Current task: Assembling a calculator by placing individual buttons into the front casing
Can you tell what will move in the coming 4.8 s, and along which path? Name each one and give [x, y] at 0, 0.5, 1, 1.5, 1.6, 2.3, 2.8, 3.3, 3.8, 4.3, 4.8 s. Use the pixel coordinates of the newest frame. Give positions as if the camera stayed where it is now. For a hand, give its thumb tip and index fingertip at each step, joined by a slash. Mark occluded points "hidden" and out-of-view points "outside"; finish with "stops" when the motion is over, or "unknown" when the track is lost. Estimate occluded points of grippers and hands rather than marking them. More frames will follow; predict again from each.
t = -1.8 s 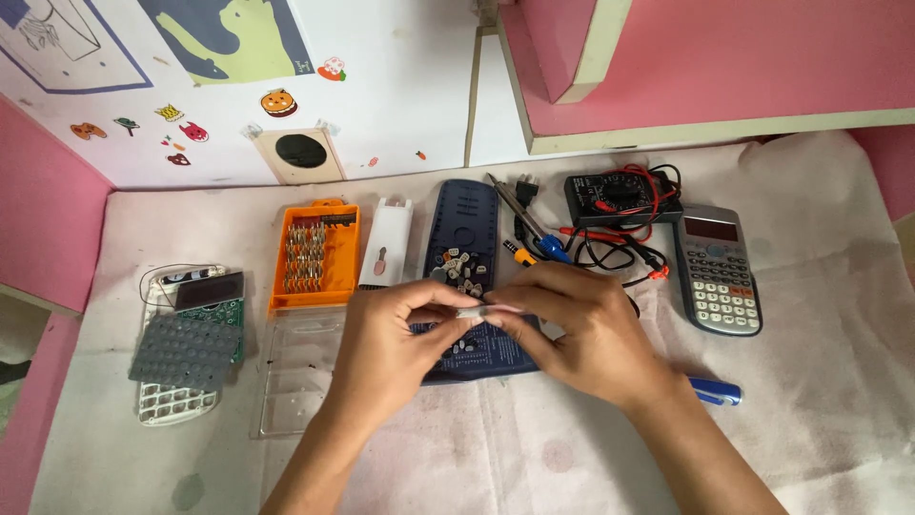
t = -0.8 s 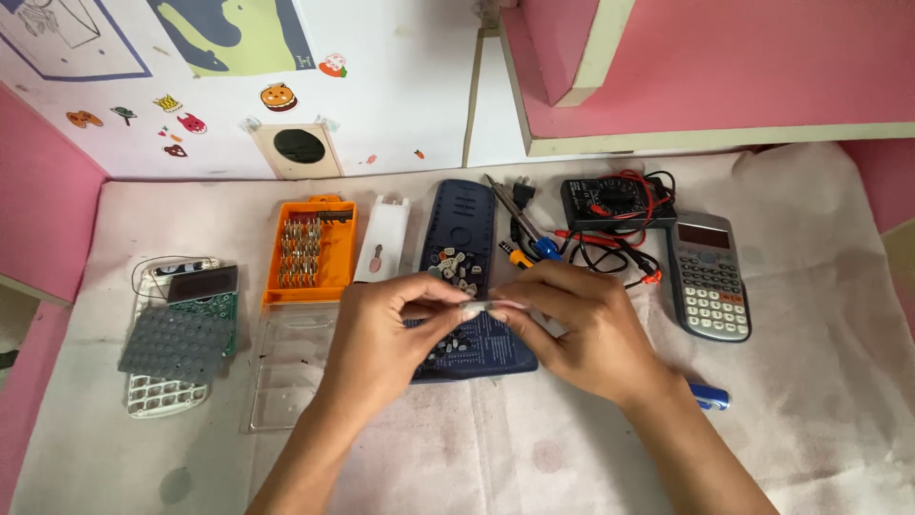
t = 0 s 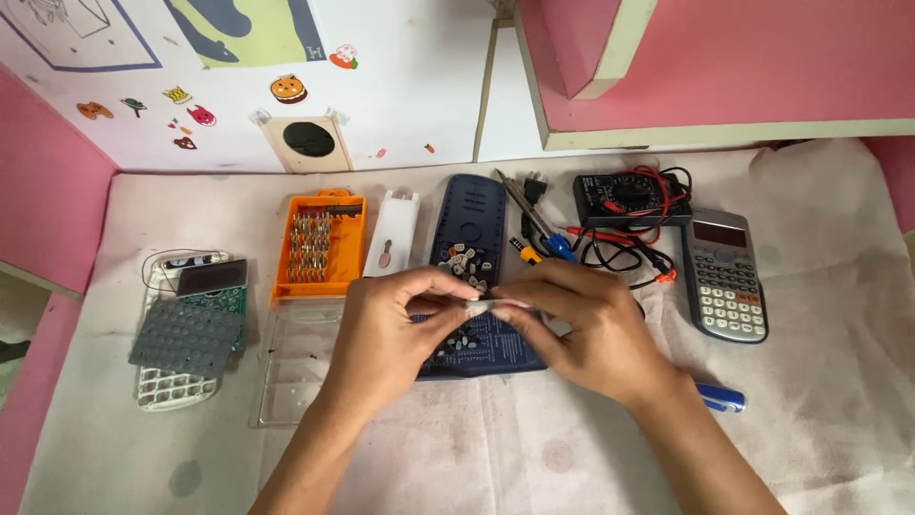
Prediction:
small pink and white brush: [502, 303] [521, 293] [508, 299] [495, 306] [504, 298] [519, 287] [522, 288] [497, 298] [503, 296] [517, 288] [522, 287]
left hand: [468, 308]/[473, 293] [481, 307]/[483, 285] [483, 308]/[490, 289] [474, 311]/[483, 295] [472, 310]/[481, 294] [468, 299]/[477, 279] [471, 299]/[483, 281] [483, 307]/[487, 283] [477, 307]/[483, 288] [472, 303]/[477, 286] [470, 284]/[476, 272]
right hand: [498, 304]/[491, 298] [514, 294]/[506, 285] [503, 299]/[494, 289] [499, 303]/[489, 293] [499, 302]/[489, 291] [514, 289]/[508, 279] [517, 286]/[507, 275] [495, 298]/[488, 290] [501, 295]/[495, 285] [511, 288]/[505, 280] [513, 285]/[502, 273]

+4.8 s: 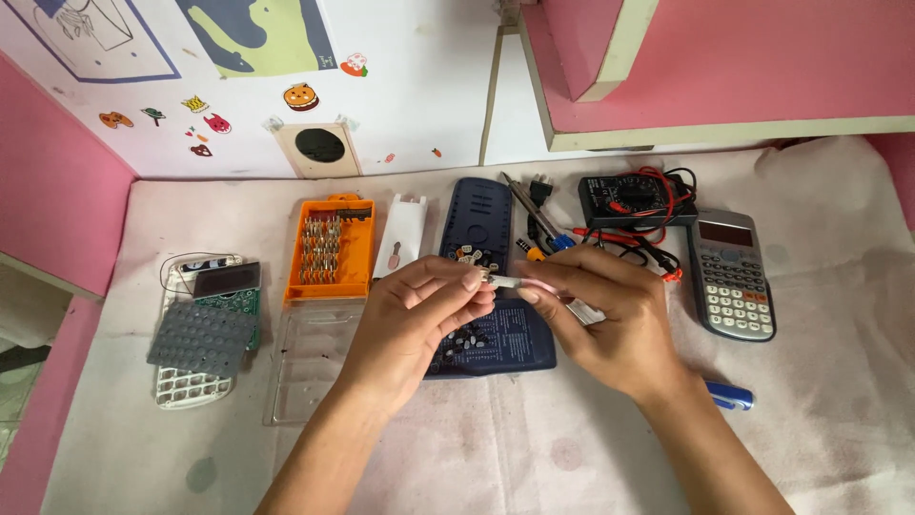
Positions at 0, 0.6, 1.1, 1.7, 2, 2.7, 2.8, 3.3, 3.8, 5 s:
small pink and white brush: [529, 285] [509, 270] [559, 237] [561, 237] [561, 239] [552, 245] [551, 244] [532, 267] [529, 287] [494, 307]
white calculator button: [485, 275] [492, 268] [469, 264] hidden hidden hidden hidden hidden hidden hidden
small black calculator button: hidden hidden hidden hidden hidden [459, 310] [456, 304] [467, 285] [476, 289] [463, 304]
left hand: [478, 282]/[484, 270] [496, 281]/[489, 250] [452, 273]/[469, 266] [452, 327]/[453, 335] [454, 329]/[455, 335] [452, 313]/[447, 316] [447, 306]/[444, 313] [455, 294]/[462, 285] [466, 303]/[469, 263] [465, 317]/[460, 275]
right hand: [519, 283]/[508, 270] [512, 270]/[493, 273] [567, 245]/[553, 253] [570, 242]/[556, 246] [568, 243]/[554, 247] [562, 245]/[548, 249] [562, 245]/[548, 250] [536, 270]/[519, 260] [524, 289]/[506, 272] [497, 307]/[486, 297]

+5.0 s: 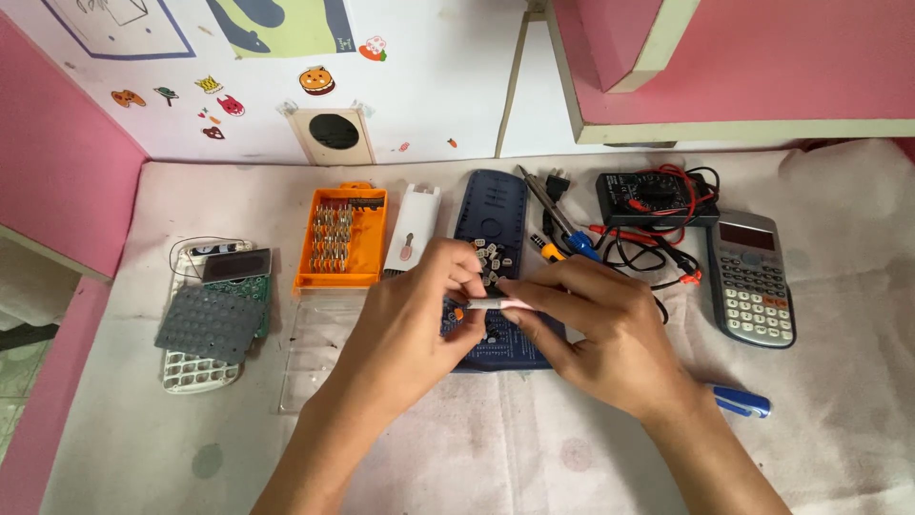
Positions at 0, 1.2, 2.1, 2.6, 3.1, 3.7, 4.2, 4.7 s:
small pink and white brush: [509, 303] [522, 295] [517, 303] [535, 295] [556, 276] [566, 264] [556, 267] [539, 293]
small black calculator button: [478, 299] [469, 298] [494, 301] [502, 293] [489, 273] [457, 302] [454, 301] [494, 298]
left hand: [478, 313]/[475, 270] [462, 311]/[461, 266] [494, 313]/[490, 274] [498, 311]/[488, 270] [481, 289]/[471, 249] [441, 304]/[453, 300] [439, 307]/[446, 304] [488, 310]/[494, 295]
right hand: [512, 304]/[502, 293] [523, 296]/[512, 290] [520, 307]/[507, 290] [532, 298]/[521, 285] [552, 278]/[543, 264] [565, 264]/[554, 248] [556, 267]/[544, 253] [534, 293]/[522, 279]

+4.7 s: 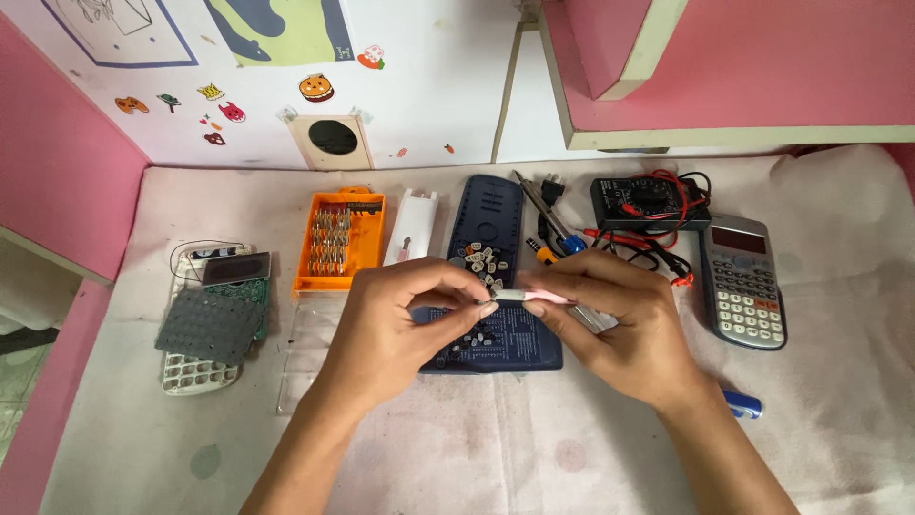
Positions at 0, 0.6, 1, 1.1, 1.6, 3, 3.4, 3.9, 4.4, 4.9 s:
small pink and white brush: [533, 295] [513, 306] [526, 300] [514, 305] [536, 287] [528, 294] [529, 295] [518, 300] [539, 284] [524, 291]
small black calculator button: [489, 299] [491, 305] [484, 298] [485, 297] [490, 295] [494, 295] [489, 293] [485, 285] [481, 277] [489, 289]
left hand: [484, 311]/[489, 296] [487, 317]/[491, 299] [480, 310]/[485, 293] [490, 316]/[492, 296] [483, 308]/[486, 288] [498, 312]/[489, 257] [489, 309]/[483, 252] [493, 316]/[496, 257] [476, 291]/[483, 265] [487, 299]/[492, 282]
right hand: [529, 295]/[516, 281] [513, 307]/[504, 296] [521, 304]/[512, 292] [512, 308]/[504, 298] [539, 287]/[525, 277] [525, 306]/[517, 280] [525, 310]/[515, 282] [513, 314]/[504, 288] [536, 293]/[529, 270] [520, 303]/[516, 279]

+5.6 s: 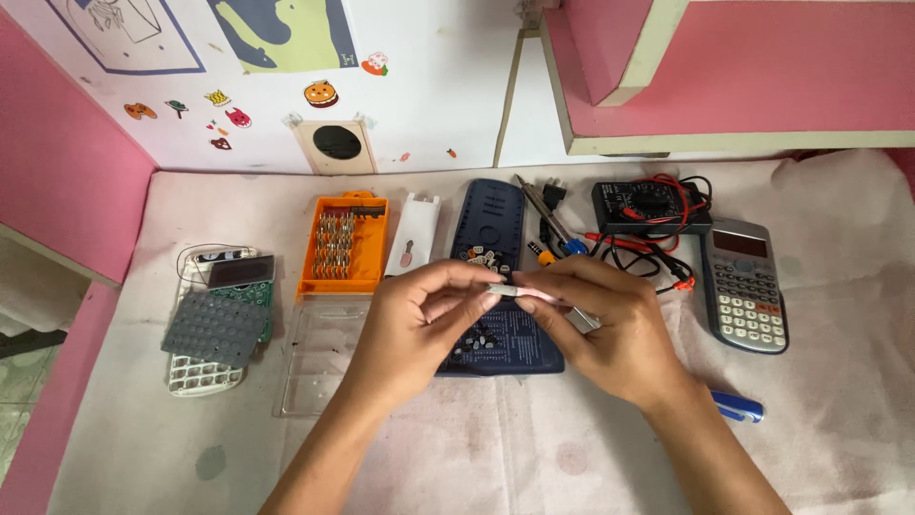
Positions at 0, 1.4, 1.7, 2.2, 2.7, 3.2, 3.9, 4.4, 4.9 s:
small pink and white brush: [526, 292] [574, 256] [568, 259] [562, 263] [549, 277] [532, 298] [519, 307] [547, 290] [532, 300]
small black calculator button: [492, 289] [473, 254] hidden hidden hidden hidden hidden hidden hidden
left hand: [490, 300]/[499, 278] [457, 266]/[472, 256] [474, 338]/[480, 328] [483, 329]/[485, 333] [476, 303]/[487, 287] [492, 310]/[484, 270] [490, 316]/[483, 271] [475, 305]/[471, 261] [487, 309]/[483, 275]
right hand: [524, 299]/[513, 280] [574, 257]/[562, 242] [567, 263]/[554, 247] [560, 264]/[549, 252] [548, 279]/[532, 265] [531, 300]/[516, 285] [524, 307]/[506, 292] [547, 297]/[532, 281] [529, 303]/[515, 289]

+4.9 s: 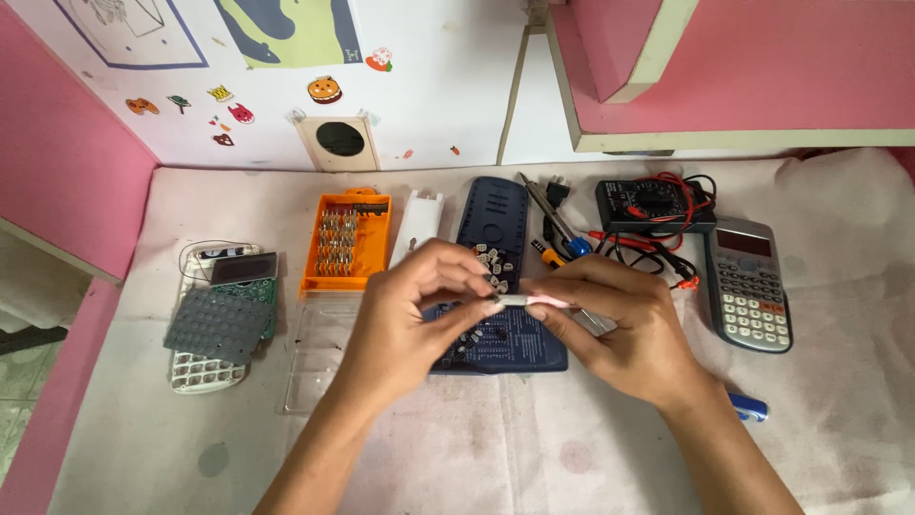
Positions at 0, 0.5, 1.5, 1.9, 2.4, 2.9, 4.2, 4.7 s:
small pink and white brush: [536, 299] [527, 304] [521, 305] [556, 280] [565, 266] [563, 272] [537, 296] [547, 290]
left hand: [491, 308]/[487, 273] [495, 311]/[493, 272] [497, 315]/[493, 270] [481, 289]/[479, 261] [488, 304]/[503, 300] [490, 301]/[499, 287] [496, 309]/[504, 290] [495, 310]/[502, 287]
right hand: [533, 302]/[519, 288] [525, 307]/[511, 292] [519, 310]/[509, 294] [554, 283]/[543, 267] [567, 269]/[558, 252] [561, 273]/[551, 258] [531, 302]/[520, 287] [547, 294]/[536, 279]

